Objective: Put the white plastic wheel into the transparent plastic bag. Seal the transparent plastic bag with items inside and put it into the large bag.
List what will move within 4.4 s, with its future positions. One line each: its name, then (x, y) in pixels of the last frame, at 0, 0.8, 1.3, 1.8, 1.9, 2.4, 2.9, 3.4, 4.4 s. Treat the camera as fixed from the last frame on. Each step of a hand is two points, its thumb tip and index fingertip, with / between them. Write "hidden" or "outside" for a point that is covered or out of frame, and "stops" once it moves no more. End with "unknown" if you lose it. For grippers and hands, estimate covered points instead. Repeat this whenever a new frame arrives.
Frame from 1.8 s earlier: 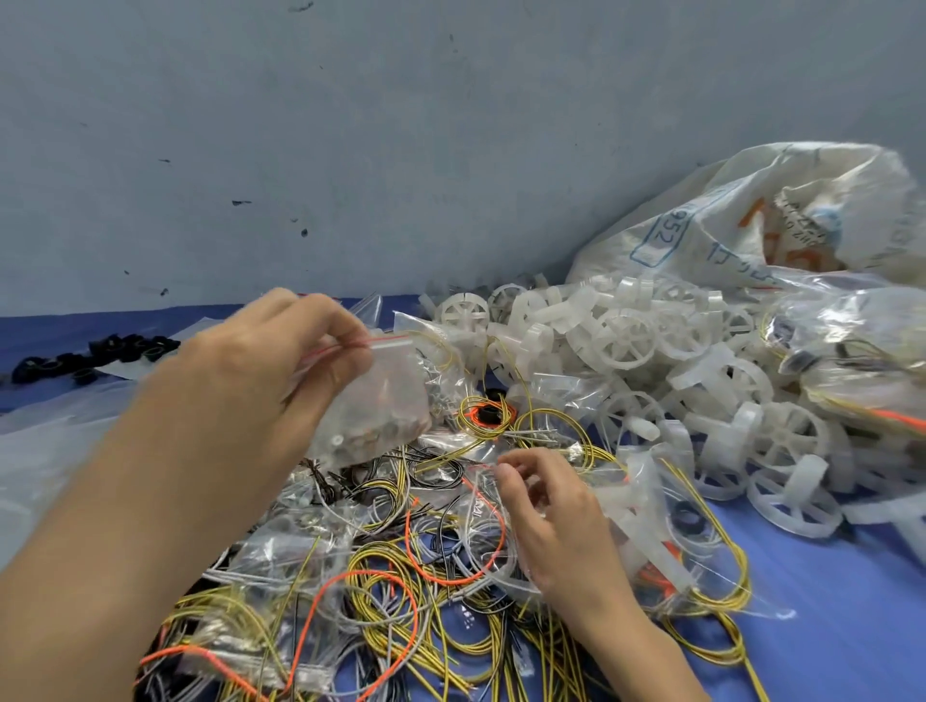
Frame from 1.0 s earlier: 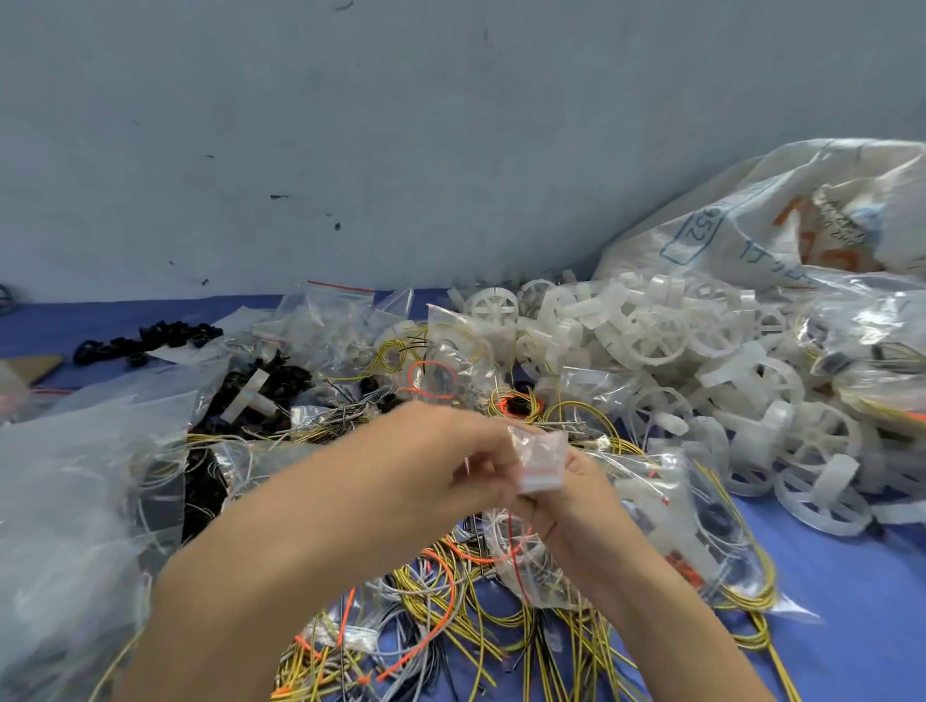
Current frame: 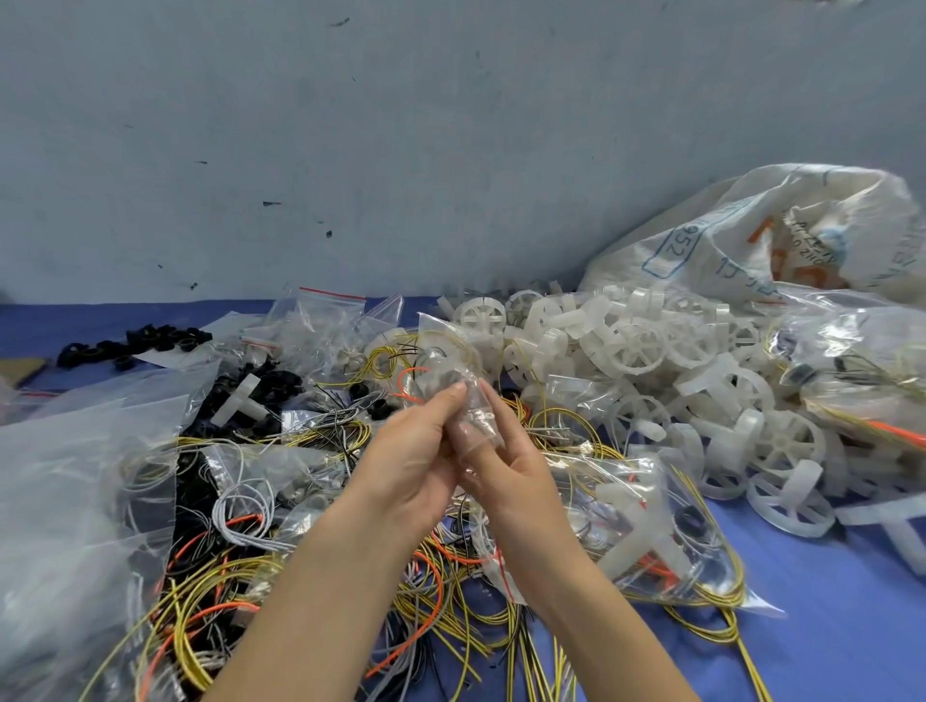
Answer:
small zip bag of metal parts: (460, 405) (493, 514) hidden hidden hidden hidden hidden hidden hidden
clear zip bag with wheel and orange cable: (625, 524) (688, 549) (758, 606) (808, 651) (764, 640) (653, 576) (686, 567) (667, 688) (525, 485)
left hand: (472, 388)/(481, 382) (508, 493)/(498, 528) (541, 486)/(568, 500) (537, 502)/(557, 519) (517, 538)/(534, 546) (497, 457)/(496, 442) (517, 305)/(515, 324) (450, 386)/(440, 405) (462, 372)/(468, 367)
right hand: (450, 423)/(467, 375) (522, 474)/(525, 482) (524, 481)/(525, 484) (543, 504)/(537, 501) (535, 565)/(529, 531) (549, 573)/(558, 575) (771, 327)/(772, 313) (703, 341)/(730, 300) (472, 376)/(470, 381)

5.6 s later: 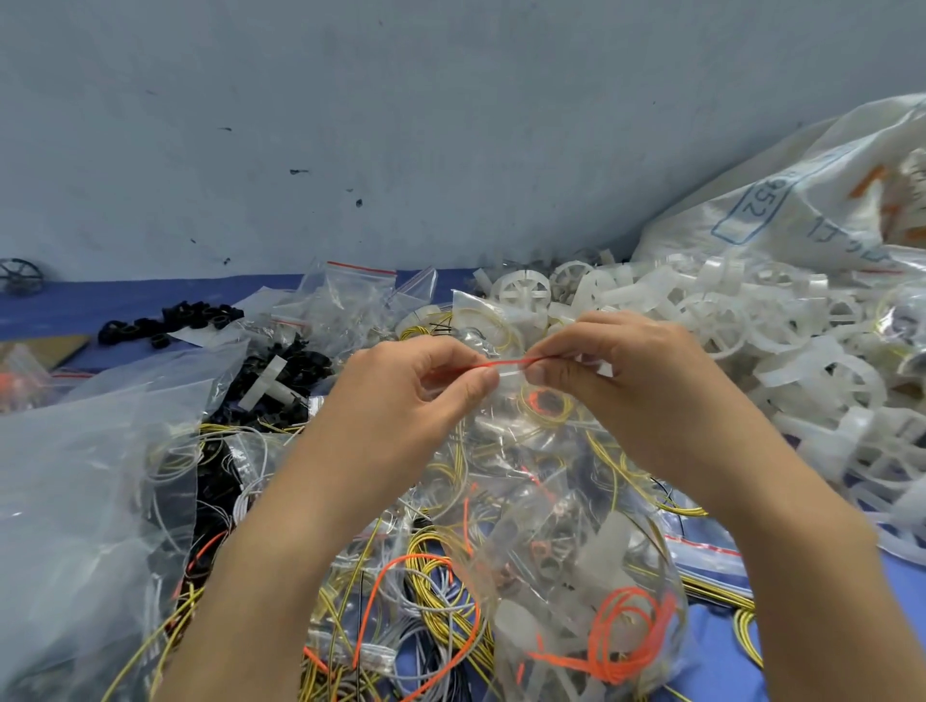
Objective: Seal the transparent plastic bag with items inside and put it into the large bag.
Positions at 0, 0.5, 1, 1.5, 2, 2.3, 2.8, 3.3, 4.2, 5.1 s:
clear zip bag with wheel and orange cable: (567, 543) (562, 541) (554, 535) (551, 530) (550, 528) (554, 531) (544, 535) (537, 534) (560, 465) (843, 460)
left hand: (498, 374)/(503, 383) (499, 374)/(495, 390) (528, 361)/(524, 374) (503, 346)/(519, 391) (524, 367)/(510, 379) (513, 339)/(522, 375) (499, 345)/(491, 343) (486, 343)/(472, 358) (457, 345)/(444, 359) (636, 278)/(541, 248)
right hand: (525, 368)/(517, 367) (537, 364)/(537, 368) (528, 350)/(523, 353) (518, 345)/(498, 337) (510, 343)/(499, 347) (517, 335)/(506, 329) (489, 333)/(480, 341) (473, 335)/(468, 340) (624, 265)/(618, 280) outside

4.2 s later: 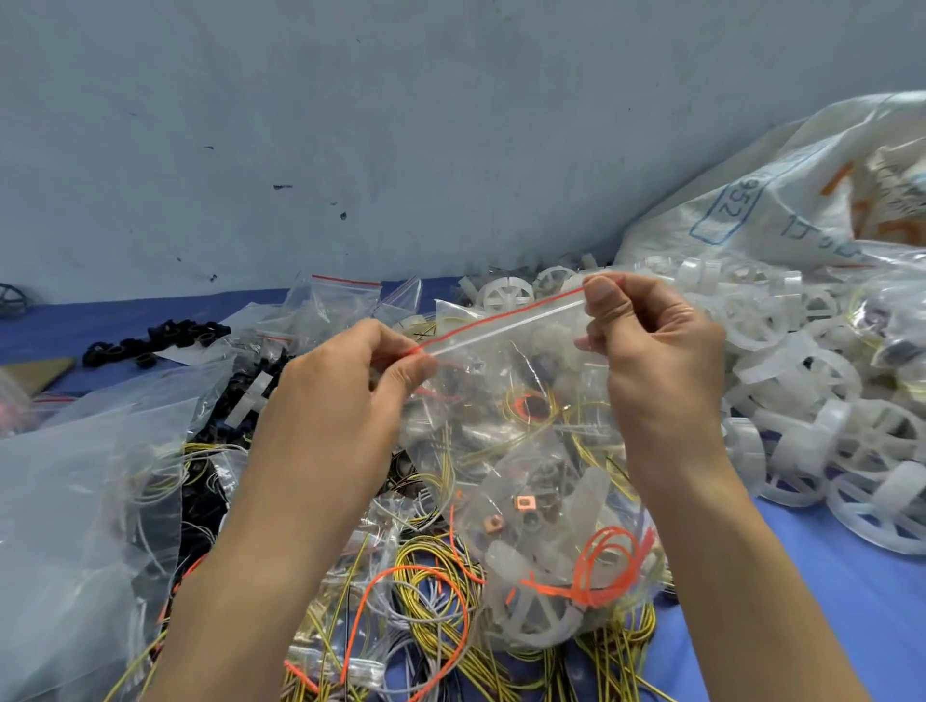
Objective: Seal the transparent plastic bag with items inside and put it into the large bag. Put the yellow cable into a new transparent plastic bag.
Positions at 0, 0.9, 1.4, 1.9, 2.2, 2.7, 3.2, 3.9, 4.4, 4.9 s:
clear zip bag with wheel and orange cable: (538, 470) (790, 455) hidden outside outside outside hidden hidden hidden hidden
left hand: (432, 355)/(421, 370) (574, 289)/(499, 261) unknown
right hand: (593, 271)/(588, 286) outside unknown

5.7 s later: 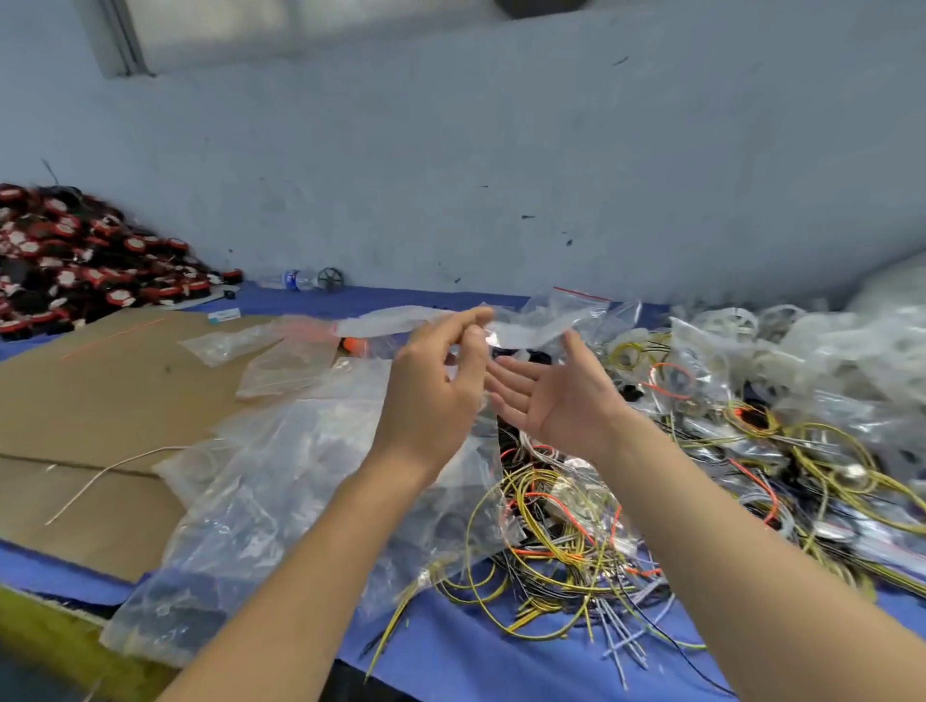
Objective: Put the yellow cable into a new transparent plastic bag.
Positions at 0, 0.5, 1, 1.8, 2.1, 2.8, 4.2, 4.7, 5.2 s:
clear zip bag with red seal line: (463, 327) (734, 479) (844, 560) (881, 580) (890, 583) (889, 581) (905, 593) (893, 561) (885, 558)
left hand: (475, 325)/(496, 309) (761, 540)/(774, 542) (719, 483)/(715, 464) (715, 494)/(741, 486) (738, 513)/(762, 480) (729, 503)/(746, 473) (753, 512)/(746, 468) (737, 521)/(751, 517) (632, 442)/(643, 442)
right hand: (554, 325)/(493, 364) (827, 449)/(801, 444) outside (766, 500)/(744, 470) (766, 505)/(744, 474) (735, 495)/(727, 483) (761, 490)/(736, 507) (820, 478)/(820, 507) (771, 484)/(769, 511)

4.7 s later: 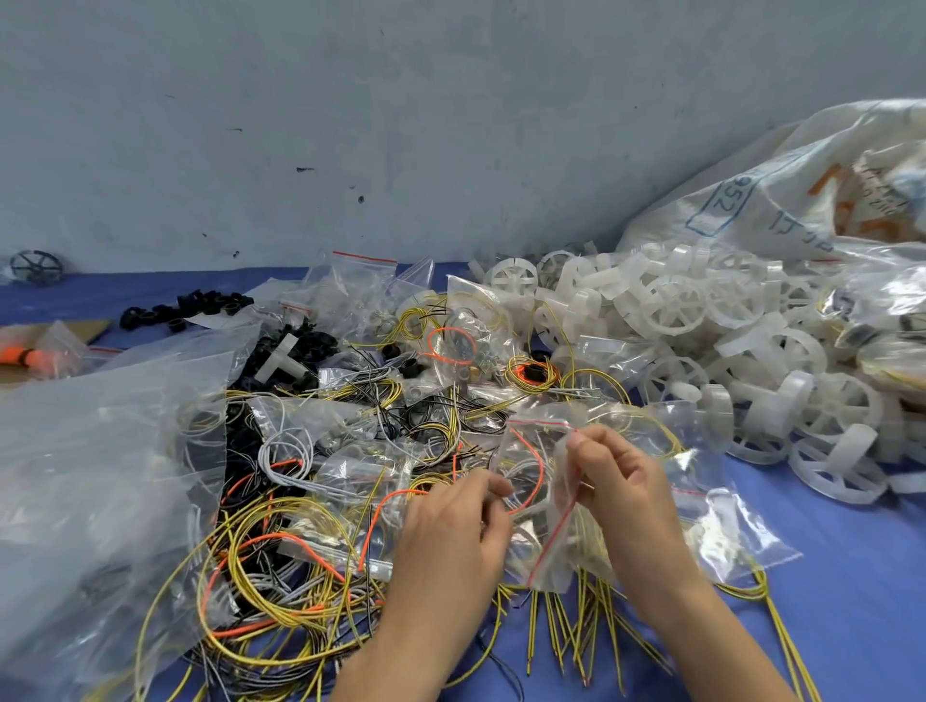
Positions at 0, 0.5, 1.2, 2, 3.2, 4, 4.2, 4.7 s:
clear zip bag with red seal line: (644, 507) (643, 503) (648, 503) (654, 504) (644, 466) (611, 490) (611, 486) (618, 484)
coiled white cable: (285, 456) (285, 456) (284, 433) (498, 486) hidden hidden hidden hidden
coiled black cable: hidden hidden hidden hidden hidden (252, 493) (262, 487) (251, 435)
left hand: (505, 502)/(519, 494) (376, 439)/(395, 434) (264, 402)/(262, 419) (496, 458)/(492, 457) (510, 468)/(535, 473) (260, 469)/(225, 504) (270, 475)/(250, 492) (250, 371)/(259, 377)
right hand: (565, 443)/(569, 475) (533, 452)/(537, 481) (535, 453)/(538, 481) (519, 462)/(523, 480) (536, 450)/(547, 469) (495, 485)/(507, 501) (498, 484)/(508, 499) (505, 479)/(512, 496)

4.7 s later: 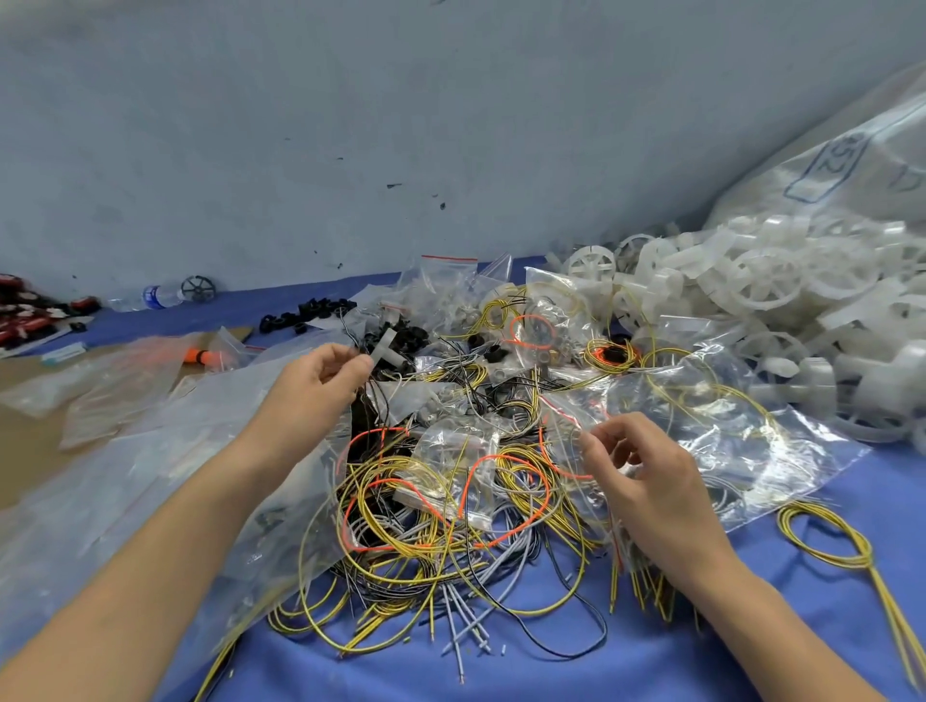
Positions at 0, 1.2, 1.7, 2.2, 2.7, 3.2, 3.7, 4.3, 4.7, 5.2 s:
clear zip bag with red seal line: (694, 449) (720, 424) (705, 424) (688, 442) (693, 438) (708, 428) (708, 434) (709, 434) stops
coiled black cable: (370, 405) hidden hidden (733, 458) (742, 459) hidden hidden hidden hidden hidden
coiled yellow cable: hidden hidden hidden (530, 485) (530, 485) (536, 478) (528, 475) (528, 411) (509, 352) (532, 382)
left hand: (367, 354)/(373, 359) (650, 445)/(678, 445) (649, 446)/(675, 435) (511, 426)/(530, 433) (516, 443)/(518, 436) (518, 454)/(511, 430) (512, 446)/(495, 444) (508, 385)/(505, 392) (467, 328)/(470, 334) (505, 383)/(498, 389)
right hand: (583, 444)/(591, 460) (616, 423)/(617, 429) (629, 416)/(625, 420) (560, 465)/(573, 467) (585, 439)/(591, 450) (654, 402)/(653, 416) stops

